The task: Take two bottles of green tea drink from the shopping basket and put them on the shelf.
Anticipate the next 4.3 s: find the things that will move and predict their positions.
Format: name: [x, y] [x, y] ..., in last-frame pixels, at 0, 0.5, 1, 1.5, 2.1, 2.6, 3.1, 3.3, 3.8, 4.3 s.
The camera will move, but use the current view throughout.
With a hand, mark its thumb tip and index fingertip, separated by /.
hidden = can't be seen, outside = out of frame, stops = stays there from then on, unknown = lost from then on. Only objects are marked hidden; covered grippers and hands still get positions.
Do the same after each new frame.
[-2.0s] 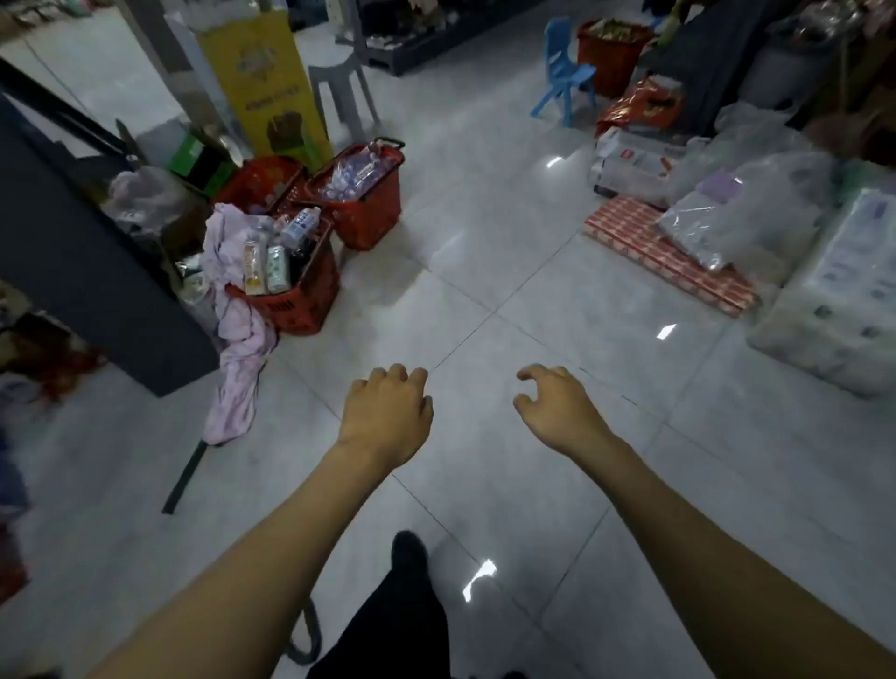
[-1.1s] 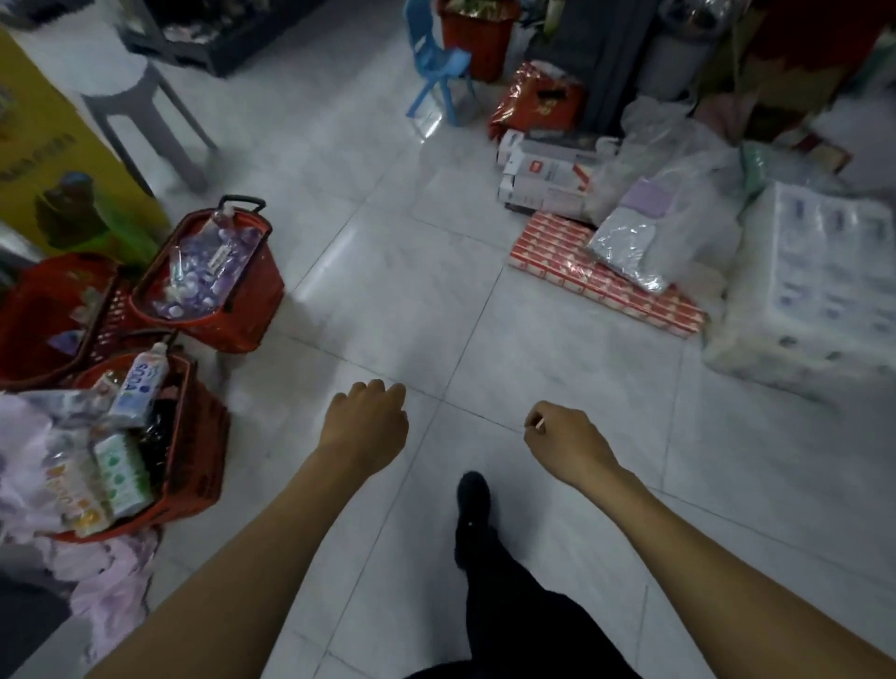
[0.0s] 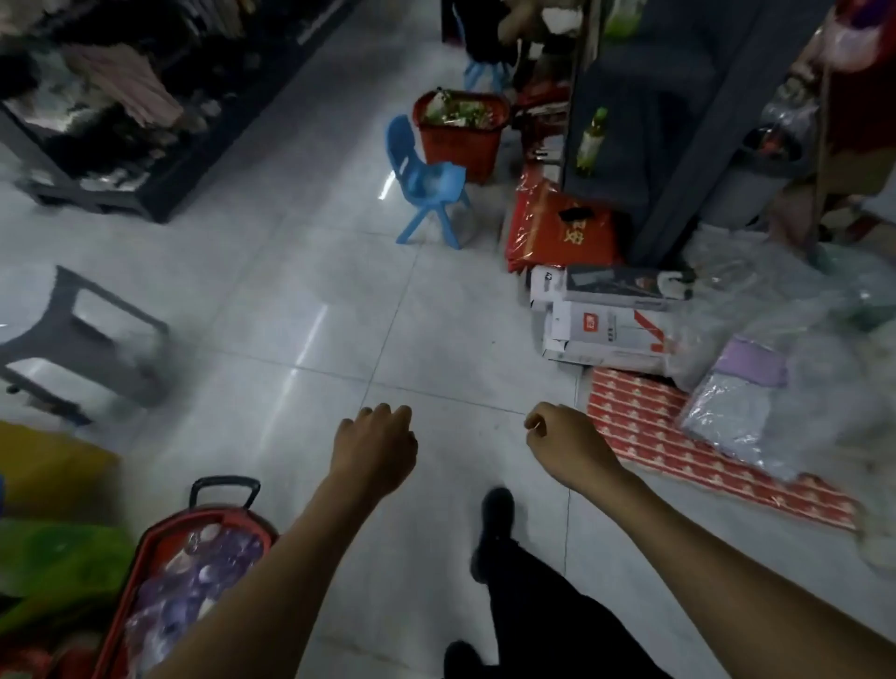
left hand: [407, 425]/[399, 425] [381, 207]/[376, 216] [389, 111]/[387, 121] [465, 48]/[463, 55] outside/[518, 3] [548, 69]/[549, 73] [565, 73]/[568, 72] [545, 60]/[549, 62] [463, 81]/[464, 82] [462, 106]/[463, 100]
right hand: [535, 431]/[527, 429] [474, 217]/[481, 234] [453, 108]/[450, 110] [510, 54]/[506, 62] [551, 3]/[547, 2] [561, 72]/[559, 69] [573, 76]/[571, 79] [549, 65]/[549, 67] [485, 82]/[483, 85] [475, 118]/[481, 111]

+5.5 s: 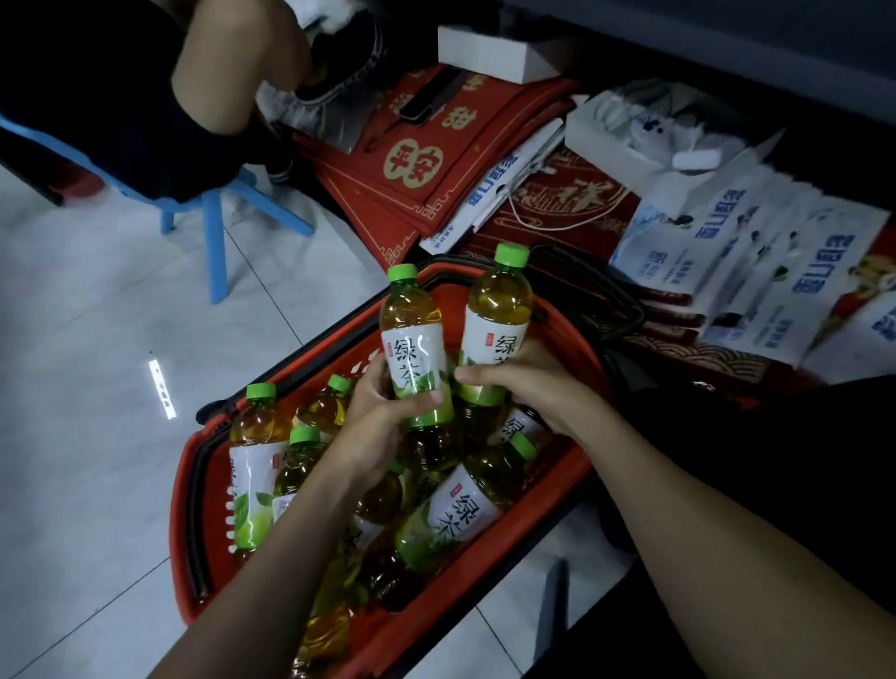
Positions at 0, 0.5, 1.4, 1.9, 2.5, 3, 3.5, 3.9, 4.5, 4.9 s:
green tea bottle: [416, 364] [382, 357] hidden hidden hidden hidden hidden hidden hidden hidden
green tea bottle: [494, 336] [453, 355] hidden hidden hidden hidden hidden hidden hidden hidden
left hand: [446, 405]/[420, 348] [417, 397]/[394, 336] unknown
right hand: [454, 378]/[462, 351] [418, 379]/[432, 350] unknown

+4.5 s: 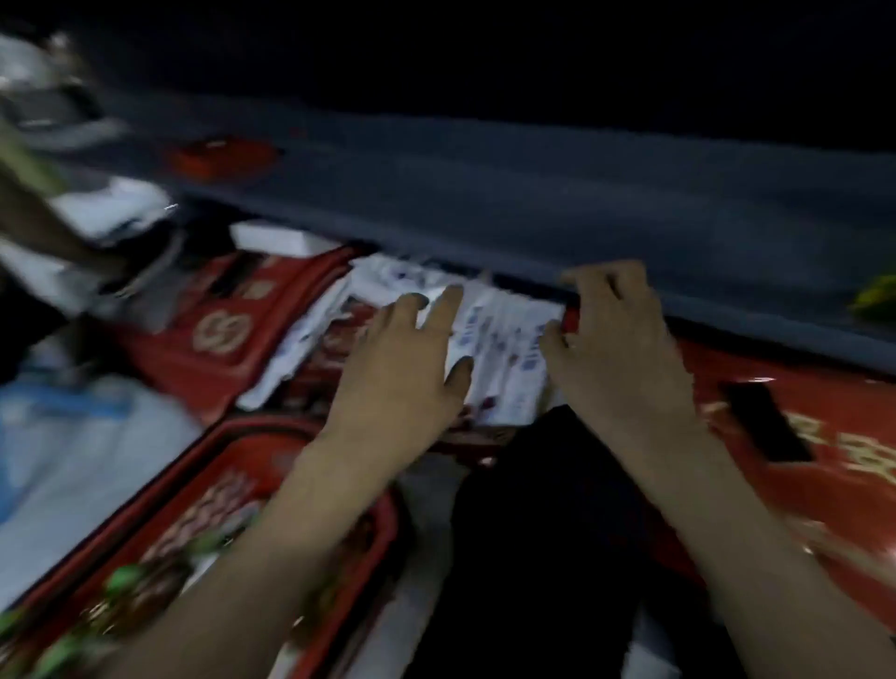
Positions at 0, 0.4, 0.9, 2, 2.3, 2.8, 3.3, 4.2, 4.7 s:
green tea bottle: hidden outside outside outside outside outside [224, 314] [758, 174] [762, 175]
green tea bottle: hidden hidden outside [173, 632] [123, 628] [91, 592] [321, 269] [838, 186] [840, 188]
left hand: [467, 359]/[450, 282] [75, 620]/[51, 578] outside outside/[61, 676] outside/[67, 669] [29, 672]/[39, 627] [275, 349]/[256, 299] [761, 223]/[749, 175] [749, 254]/[741, 178]
right hand: [550, 319]/[565, 275] [222, 503]/[230, 484] outside/[161, 645] [143, 645]/[233, 547] [108, 659]/[158, 548] [79, 648]/[104, 517] [322, 330]/[349, 200] [794, 248]/[895, 155] [789, 270]/[880, 212]

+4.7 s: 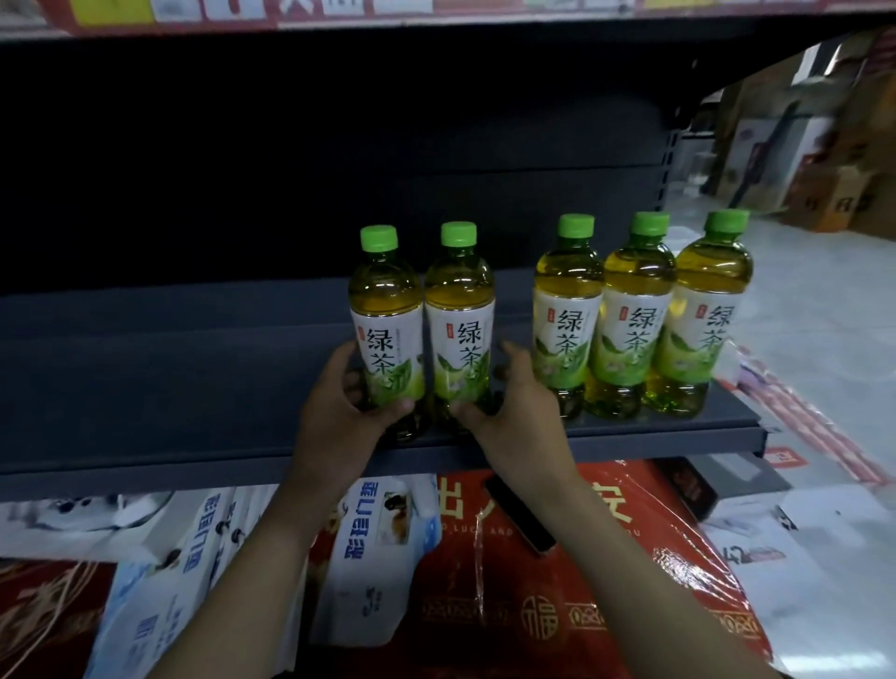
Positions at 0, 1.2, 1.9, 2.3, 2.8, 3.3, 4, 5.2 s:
green tea bottle: [388, 333] [430, 324] hidden hidden hidden hidden hidden hidden
green tea bottle: [459, 326] [498, 320] hidden hidden hidden hidden hidden hidden
left hand: [415, 401]/[379, 334] [447, 396]/[419, 330] outside unknown
right hand: [454, 406]/[494, 338] [477, 388]/[531, 333] outside unknown

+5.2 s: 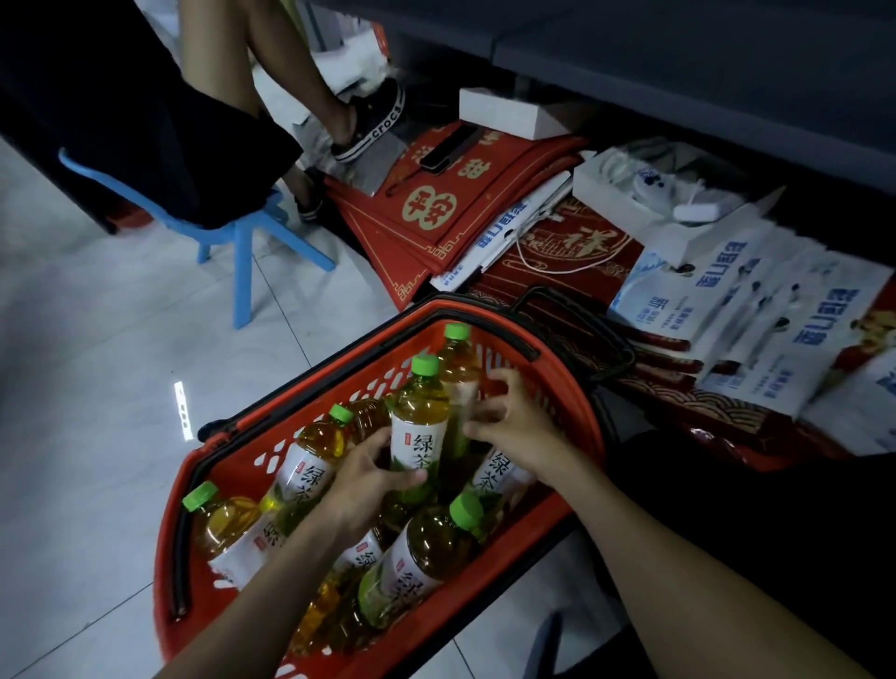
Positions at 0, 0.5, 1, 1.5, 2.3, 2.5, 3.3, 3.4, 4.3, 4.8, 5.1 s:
green tea bottle: [417, 434] [403, 420] [370, 400] [644, 138] outside outside outside outside outside outside outside
green tea bottle: [458, 392] [445, 388] [428, 382] [732, 165] outside outside outside outside outside stops
left hand: [427, 482]/[419, 426] [412, 452]/[411, 428] [365, 432]/[378, 405] [641, 204]/[611, 158] outside outside outside outside outside outside [411, 310]/[397, 271]
right hand: [457, 438]/[478, 374] [434, 429]/[455, 398] [424, 409]/[425, 388] [673, 206]/[658, 161] outside outside outside outside outside outside [561, 242]/[557, 234]

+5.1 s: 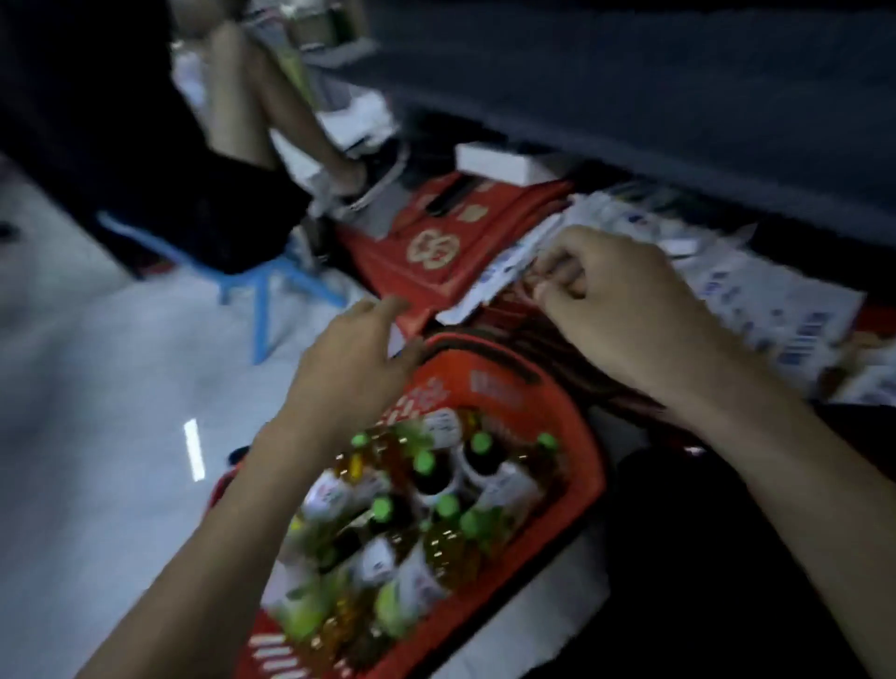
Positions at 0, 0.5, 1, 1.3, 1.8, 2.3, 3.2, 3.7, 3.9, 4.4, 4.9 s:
green tea bottle: hidden hidden [378, 528] [377, 529] [375, 451] [771, 171] outside outside outside outside outside
green tea bottle: [515, 486] [488, 494] [421, 503] [422, 507] [427, 424] outside outside outside outside outside outside
left hand: [417, 339]/[405, 307] [427, 598]/[433, 539] [376, 533]/[384, 511] [375, 536]/[383, 510] [374, 456]/[376, 425] [797, 205]/[766, 127] outside outside outside outside outside
right hand: [539, 280]/[535, 273] [485, 451]/[518, 431] [418, 522]/[419, 452] [412, 541]/[421, 482] [424, 444]/[434, 388] [895, 201]/outside outside outside outside outside outside

